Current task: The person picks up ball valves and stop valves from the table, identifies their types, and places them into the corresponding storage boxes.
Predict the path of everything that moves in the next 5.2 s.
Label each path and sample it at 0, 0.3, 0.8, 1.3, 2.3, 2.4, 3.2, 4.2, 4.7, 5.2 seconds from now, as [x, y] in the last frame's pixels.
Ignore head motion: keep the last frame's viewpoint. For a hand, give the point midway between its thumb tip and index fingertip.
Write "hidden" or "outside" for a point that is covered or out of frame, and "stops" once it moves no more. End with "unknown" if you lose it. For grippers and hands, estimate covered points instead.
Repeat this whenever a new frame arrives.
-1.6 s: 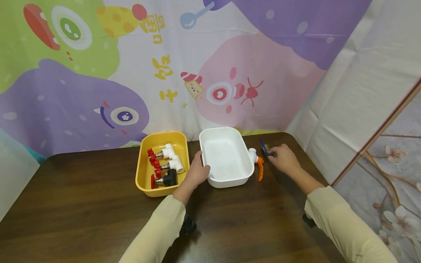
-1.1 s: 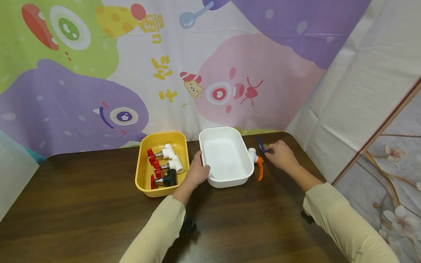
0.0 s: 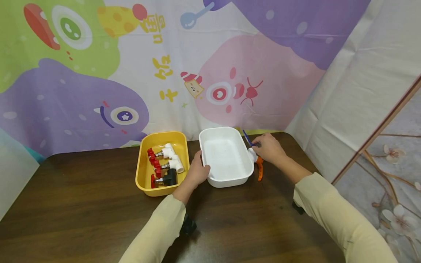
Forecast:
silver ball valve with blue handle: [252, 143] [248, 142] [240, 142] [233, 143] [224, 146] [224, 146] [220, 149] [217, 154] [216, 156] [214, 158]
right hand: [249, 145] [245, 145] [238, 144] [231, 145] [223, 147] [222, 148] [219, 151] [216, 155] [214, 157] [213, 159]

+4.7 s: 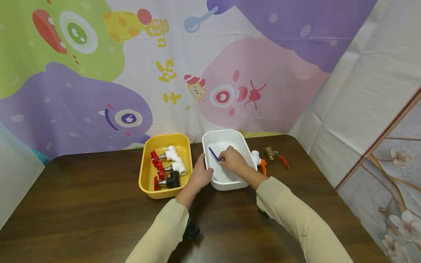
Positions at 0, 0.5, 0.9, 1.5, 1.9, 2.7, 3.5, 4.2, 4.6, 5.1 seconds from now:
right hand: [217, 159] [216, 161] [215, 162] [215, 163] [214, 163] [214, 164] [217, 155] [224, 146] [233, 142] [242, 140]

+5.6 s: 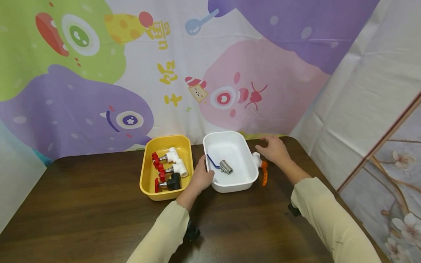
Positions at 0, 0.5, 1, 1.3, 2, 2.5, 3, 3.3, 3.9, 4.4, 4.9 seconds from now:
right hand: [254, 142] [262, 144] [267, 147] [269, 149] [269, 153] [268, 154] [267, 154] [267, 154] [267, 155] [268, 154] [268, 150]

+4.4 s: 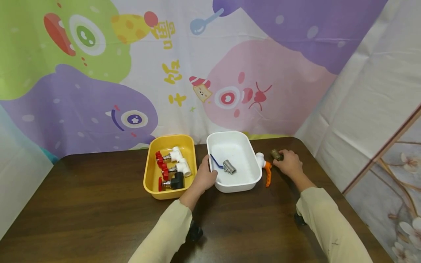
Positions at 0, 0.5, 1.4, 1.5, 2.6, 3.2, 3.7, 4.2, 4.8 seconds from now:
brass ball valve with red handle: [278, 156] [278, 151] [269, 143] [269, 142] [254, 139] [246, 139] [240, 139] [234, 140] [229, 141]
right hand: [272, 155] [271, 151] [263, 143] [263, 142] [249, 139] [241, 140] [235, 140] [231, 141] [225, 142]

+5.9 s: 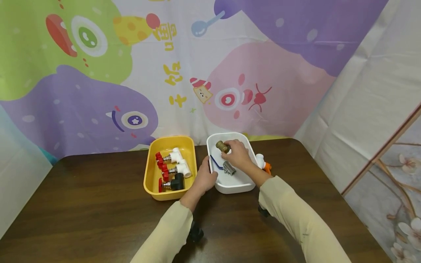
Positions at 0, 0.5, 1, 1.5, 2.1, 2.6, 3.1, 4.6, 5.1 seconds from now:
brass ball valve with red handle: [224, 148] [222, 150] [222, 151] [221, 152] [221, 154] stops
right hand: [221, 147] [219, 149] [218, 150] [218, 152] stops

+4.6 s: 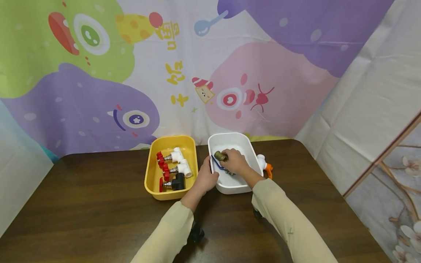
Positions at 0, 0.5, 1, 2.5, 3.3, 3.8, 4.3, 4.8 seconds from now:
right hand: [219, 156] [219, 154] [220, 148] [245, 138] [253, 142] [255, 144] [257, 147] [258, 150]

